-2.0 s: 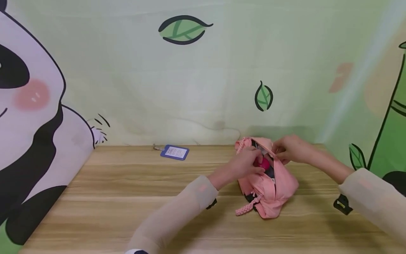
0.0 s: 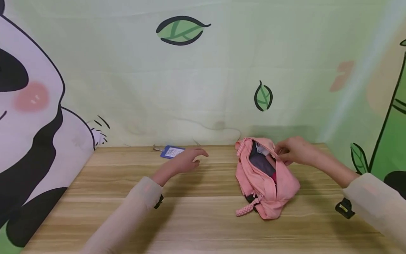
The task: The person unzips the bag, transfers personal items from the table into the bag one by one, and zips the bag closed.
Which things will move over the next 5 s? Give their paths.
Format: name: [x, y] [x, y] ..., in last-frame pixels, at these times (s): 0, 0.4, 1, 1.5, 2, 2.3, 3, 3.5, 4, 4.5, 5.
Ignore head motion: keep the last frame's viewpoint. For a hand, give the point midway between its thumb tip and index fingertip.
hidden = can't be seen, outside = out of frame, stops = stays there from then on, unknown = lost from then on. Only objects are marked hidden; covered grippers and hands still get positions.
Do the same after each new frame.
blue ID badge holder: [173, 152] [177, 154] [174, 161] [176, 161] [176, 159] [176, 158] [195, 157] [215, 158] [235, 161] [253, 167] [260, 176]
left hand: [201, 156] [173, 156] [170, 161] [172, 162] unknown

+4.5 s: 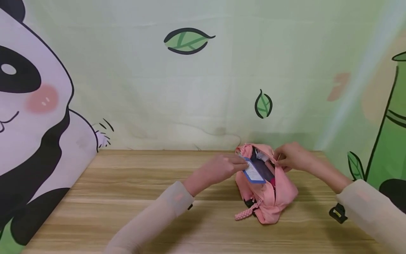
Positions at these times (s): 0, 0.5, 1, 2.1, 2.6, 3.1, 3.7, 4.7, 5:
blue ID badge holder: [253, 171] [259, 180] [262, 167] [270, 172] [266, 170] [268, 174] [260, 169] [265, 176] [262, 174]
left hand: [238, 163] [248, 170] [249, 161] [257, 169] [252, 170] [250, 171] [249, 171] [241, 146] [241, 145]
right hand: [267, 162] [267, 161] [266, 162] [267, 161] [264, 161] [265, 161] [259, 168] [249, 152] [249, 152]

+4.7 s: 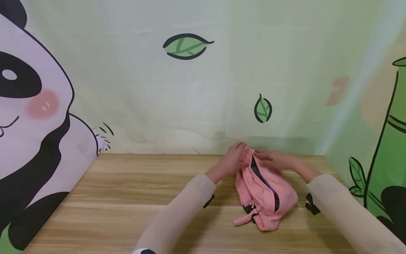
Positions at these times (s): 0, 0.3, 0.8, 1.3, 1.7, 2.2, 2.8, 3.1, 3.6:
left hand: [241, 150] [241, 149] [244, 151] [244, 162] [245, 166] [242, 169] [245, 172] [248, 175] [257, 188]
right hand: [249, 156] [249, 156] [247, 157] [247, 158] [247, 158] [254, 164] stops

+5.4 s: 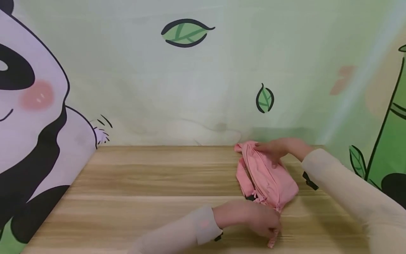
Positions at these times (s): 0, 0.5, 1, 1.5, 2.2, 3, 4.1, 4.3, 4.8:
pink zippered fabric bag: [266, 179] [266, 180] [266, 180] [261, 181] [250, 184] [228, 183] [217, 183] stops
left hand: [265, 226] [273, 177] [273, 179] [261, 182] [247, 186] [217, 187] [206, 181] [202, 178] [202, 179]
right hand: [255, 155] [253, 148] [253, 152] [253, 155] [249, 160] [241, 169] [233, 180] [228, 181] [228, 179]

